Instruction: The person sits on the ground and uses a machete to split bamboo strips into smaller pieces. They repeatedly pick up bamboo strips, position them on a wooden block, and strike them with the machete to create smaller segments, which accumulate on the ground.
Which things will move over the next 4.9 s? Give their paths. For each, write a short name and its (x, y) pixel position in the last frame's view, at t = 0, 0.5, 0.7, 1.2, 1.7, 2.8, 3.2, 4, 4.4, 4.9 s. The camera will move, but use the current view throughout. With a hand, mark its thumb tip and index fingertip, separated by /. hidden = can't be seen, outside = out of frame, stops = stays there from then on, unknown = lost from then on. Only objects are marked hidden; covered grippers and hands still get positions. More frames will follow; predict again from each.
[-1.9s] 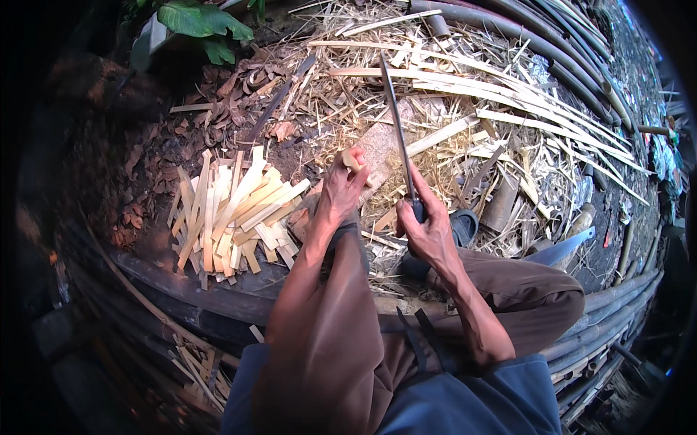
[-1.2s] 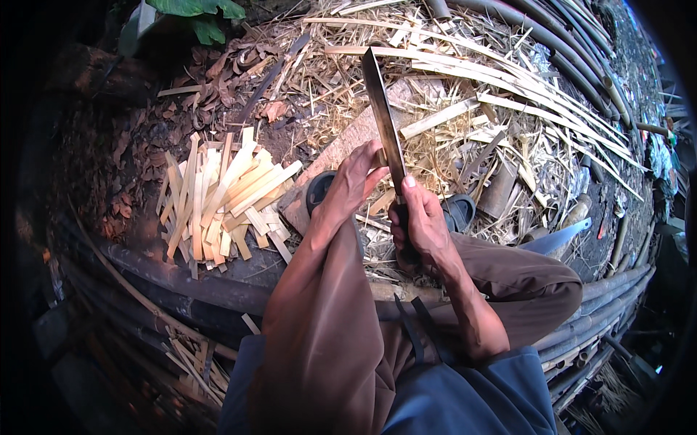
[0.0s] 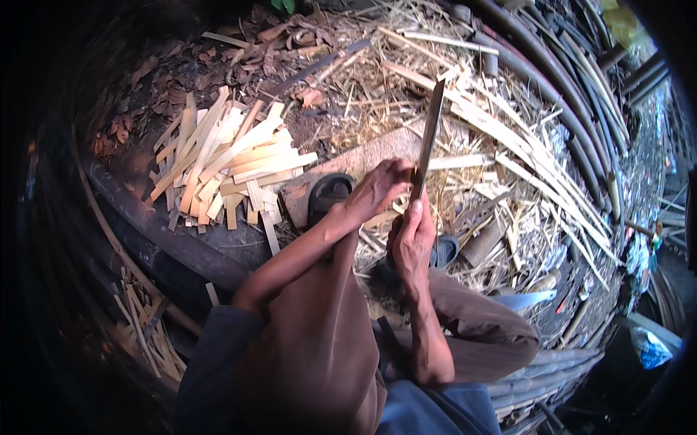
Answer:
machete with dark handle: (424, 161) (411, 159) (427, 150) (402, 148) (422, 154) (396, 164) (383, 155) (385, 195) (403, 184) (364, 174)
short flat bamboo piece: (412, 175) (398, 178) (402, 167) (396, 170) (422, 149) (402, 157) (406, 154) (346, 133) stops
thin pale bamboo slat: hidden hidden hidden hidden hidden hidden hidden (374, 102) (356, 138) (349, 135)
left hand: (407, 189)/(414, 174) (401, 188)/(409, 168) (391, 190)/(393, 141) (359, 172)/(352, 148) (439, 168)/(443, 146) (433, 153)/(427, 139) (434, 155)/(431, 143) (376, 79)/(362, 83) (350, 114)/(337, 118) (336, 122)/(335, 136)
right hand: (417, 206)/(418, 181) (410, 203)/(411, 178) (415, 203)/(417, 177) (404, 195)/(412, 179) (409, 203)/(413, 194) (395, 195)/(402, 183) (384, 199)/(393, 186) (384, 235)/(390, 229) (390, 229)/(403, 221) (361, 214)/(361, 214)

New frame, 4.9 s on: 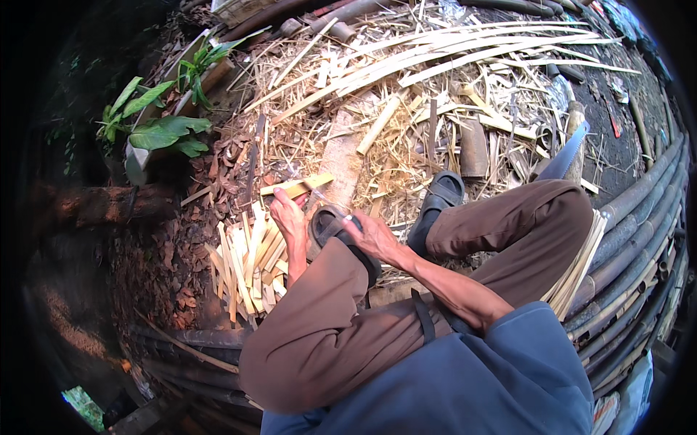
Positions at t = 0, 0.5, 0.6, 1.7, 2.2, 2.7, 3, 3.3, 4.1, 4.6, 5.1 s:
machete with dark handle: (325, 199) (326, 201) (318, 205) (356, 190) (361, 186) (365, 191) (350, 183) (309, 209) (325, 209) (329, 207) (355, 198)
short flat bamboo piece: (298, 190) (298, 190) (298, 190) (298, 190) (298, 190) (275, 181) (299, 184) (308, 193) (316, 192) (312, 191) (303, 190)
thin pale bamboo slat: (297, 185) (298, 184) (297, 186) (274, 215) hidden hidden hidden hidden hidden hidden hidden
left hand: (277, 187)/(294, 192) (277, 189)/(297, 195) (279, 193)/(296, 197) (247, 246)/(251, 238) (290, 204)/(284, 200) (284, 182)/(251, 189) (290, 185)/(286, 178) (292, 203)/(302, 211) (303, 210)/(310, 216) (297, 206)/(308, 209) (288, 199)/(298, 207)
right hand: (344, 225)/(353, 224) (350, 224)/(359, 219) (348, 232)/(358, 228) (376, 210)/(385, 216) (384, 210)/(392, 220) (386, 220)/(393, 229) (373, 217)/(381, 220) (344, 240)/(350, 234) (362, 234)/(370, 232) (363, 234)/(372, 230) (373, 229)/(384, 229)

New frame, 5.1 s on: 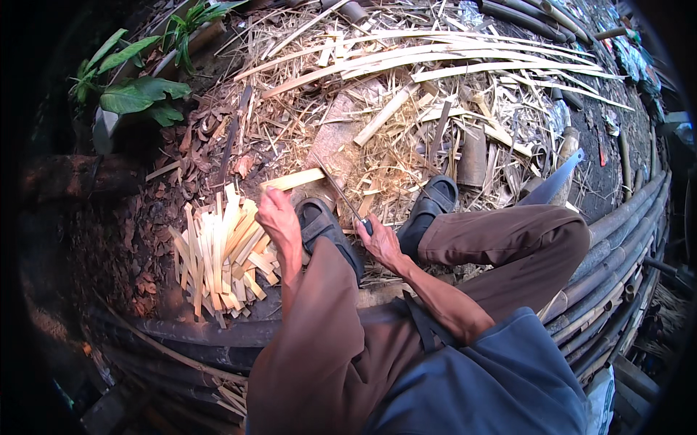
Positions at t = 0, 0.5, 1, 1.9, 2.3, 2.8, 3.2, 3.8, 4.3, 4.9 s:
machete with dark handle: (341, 192) (354, 196) (335, 137) (333, 146) (331, 151) (323, 140) (325, 149) (318, 144) (324, 160) (325, 169)
short flat bamboo piece: (292, 181) (307, 178) (314, 165) (348, 167) (350, 165) (353, 163) (352, 170) (346, 178) (318, 148) (312, 154)
left hand: (271, 189)/(280, 198) (287, 181)/(287, 179) (283, 170)/(311, 158) (321, 162)/(337, 170) (324, 162)/(343, 161) (326, 161)/(336, 165) (321, 173)/(321, 154) (284, 198)/(276, 178) (327, 149)/(312, 135) (331, 145)/(319, 143)
right hand: (359, 228)/(368, 228) (368, 228)/(374, 230) (358, 201)/(355, 170) unknown

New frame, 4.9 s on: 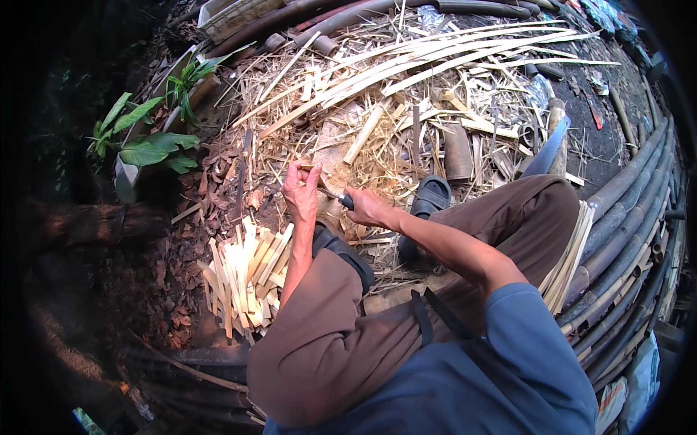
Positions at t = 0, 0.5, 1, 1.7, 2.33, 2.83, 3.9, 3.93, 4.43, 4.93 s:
machete with dark handle: (323, 189) (343, 208) (327, 201) (340, 208) (352, 209) (355, 200) (352, 208) (351, 206) (317, 154) (335, 157)
short flat bamboo piece: (316, 179) (298, 212) (298, 212) (298, 212) (298, 212) (298, 212) (296, 194) (297, 194) (314, 182) (326, 175)
thin pale bamboo slat: hidden (268, 170) (294, 192) (297, 202) (304, 199) (237, 272) hidden hidden hidden hidden
left hand: (320, 166)/(310, 167) (244, 176)/(248, 184) (268, 197)/(280, 201) (278, 195)/(298, 206) (280, 194)/(293, 203) (236, 296)/(231, 300) (292, 186)/(288, 178) (294, 187)/(290, 180) (290, 181)/(311, 172) (319, 176)/(319, 172)
right hand: (352, 211)/(350, 198) (371, 235)/(377, 225) (350, 232)/(359, 221) (354, 227)/(360, 230) (364, 231)/(371, 233) (374, 218)/(381, 229) (373, 228)/(382, 235) (372, 229)/(381, 235) (343, 207)/(339, 172) (351, 198)/(351, 173)

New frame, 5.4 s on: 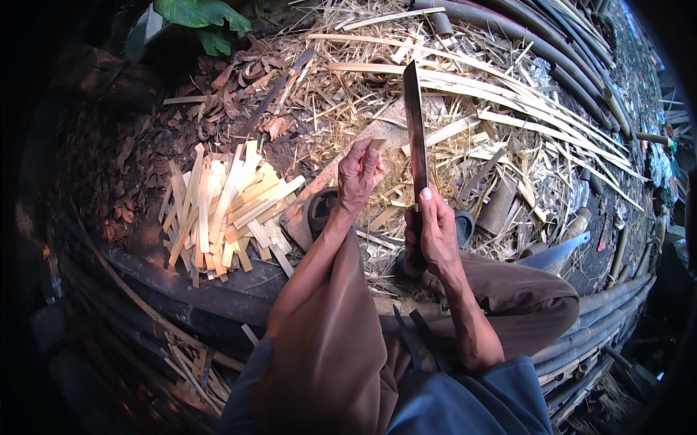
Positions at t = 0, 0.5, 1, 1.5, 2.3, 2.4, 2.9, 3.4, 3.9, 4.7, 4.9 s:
machete with dark handle: (417, 150) (401, 154) (398, 155) (393, 145) (380, 141) (390, 126) (379, 142) (395, 149) (398, 148) (389, 160) (388, 162)
short flat bamboo piece: (376, 147) (382, 167) (385, 167) (387, 172) (378, 168) (387, 160) (379, 170) (385, 172) (388, 173) (391, 185) (396, 187)
left hand: (370, 152)/(382, 143) (379, 160)/(384, 173) (384, 163)/(386, 175) (389, 163)/(390, 175) (378, 158)/(385, 162) (384, 153)/(390, 146) (399, 175)/(381, 178) (406, 181)/(394, 183) (408, 185)/(394, 188) (413, 205)/(392, 193) (408, 214)/(391, 188)
right hand: (425, 190)/(408, 190) (415, 188)/(402, 203) (412, 188)/(404, 208) (405, 195)/(398, 171) (394, 190)/(389, 163) (399, 190)/(395, 160) (386, 198)/(388, 181) (394, 213)/(392, 211) (395, 211)/(395, 209) (388, 215)/(391, 220) (390, 219)/(389, 220)

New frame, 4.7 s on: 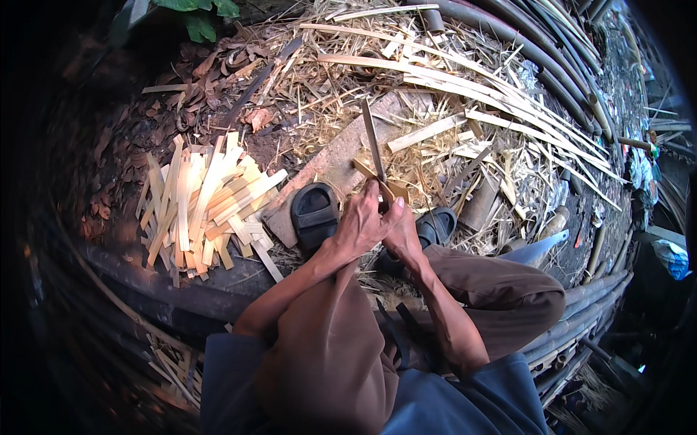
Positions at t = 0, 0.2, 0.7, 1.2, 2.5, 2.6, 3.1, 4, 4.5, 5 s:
machete with dark handle: (376, 156) (374, 157) (373, 158) (355, 154) (356, 185) (364, 183) (364, 213) (412, 132) (292, 172) (318, 145)
short flat bamboo piece: (379, 182) (384, 184) (392, 184) (405, 170) hidden hidden hidden hidden hidden hidden
thin pale bamboo slat: hidden hidden (379, 198) (339, 168) (172, 174) (175, 165) hidden hidden hidden hidden
thick bamboo segment: (424, 133) (424, 133) (424, 133) (424, 133) (424, 133) (424, 133) (424, 133) (304, 116) (355, 156) (358, 123)
left hand: (402, 203)/(379, 190) (397, 211)/(378, 185) (379, 219)/(376, 182) (351, 175)/(337, 150) (190, 185)/(177, 180) (190, 197)/(167, 189) (402, 146)/(404, 134) (304, 116)/(308, 118) (315, 169)/(333, 183) (335, 170)/(338, 159)
right hand: (374, 211)/(376, 216) (375, 215)/(374, 216) (370, 205)/(370, 200) (360, 192)/(362, 191) (373, 218)/(375, 208) (376, 219)/(376, 210) (363, 241)/(364, 227) (418, 192)/(428, 174) (364, 175)/(376, 174) (393, 174)/(401, 175)

